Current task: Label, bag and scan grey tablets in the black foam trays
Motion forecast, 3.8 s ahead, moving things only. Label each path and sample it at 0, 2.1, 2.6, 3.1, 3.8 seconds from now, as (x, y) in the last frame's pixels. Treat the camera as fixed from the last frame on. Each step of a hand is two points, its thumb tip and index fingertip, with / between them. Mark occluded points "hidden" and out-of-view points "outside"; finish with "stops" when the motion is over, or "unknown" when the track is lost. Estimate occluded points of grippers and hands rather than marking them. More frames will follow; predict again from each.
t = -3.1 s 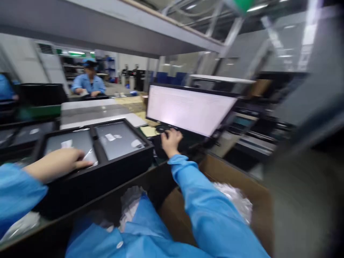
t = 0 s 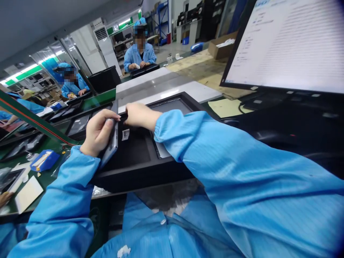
grey tablet: (111, 143) (118, 142) stops
grey tablet: (173, 115) (173, 115) (173, 115) (173, 115) (167, 118)
clear plastic bag: (173, 115) hidden hidden (66, 172) (66, 172)
white barcode label: hidden (163, 121) (163, 121) (158, 112) (196, 75)
right hand: (124, 122)/(124, 116) (162, 123)/(161, 117) (160, 120)/(160, 114) (157, 114)/(153, 106) (204, 72)/(204, 66)

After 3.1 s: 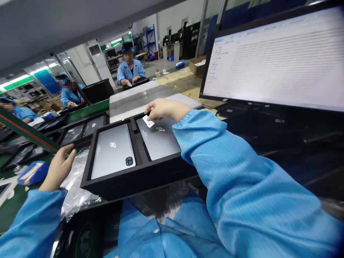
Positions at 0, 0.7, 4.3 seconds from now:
grey tablet: (160, 136) (157, 127) (147, 113)
white barcode label: (148, 121) (178, 91) hidden
left hand: (78, 150)/(80, 147) (193, 135)/(190, 137) unknown
right hand: (147, 123)/(145, 116) (183, 90)/(183, 85) unknown

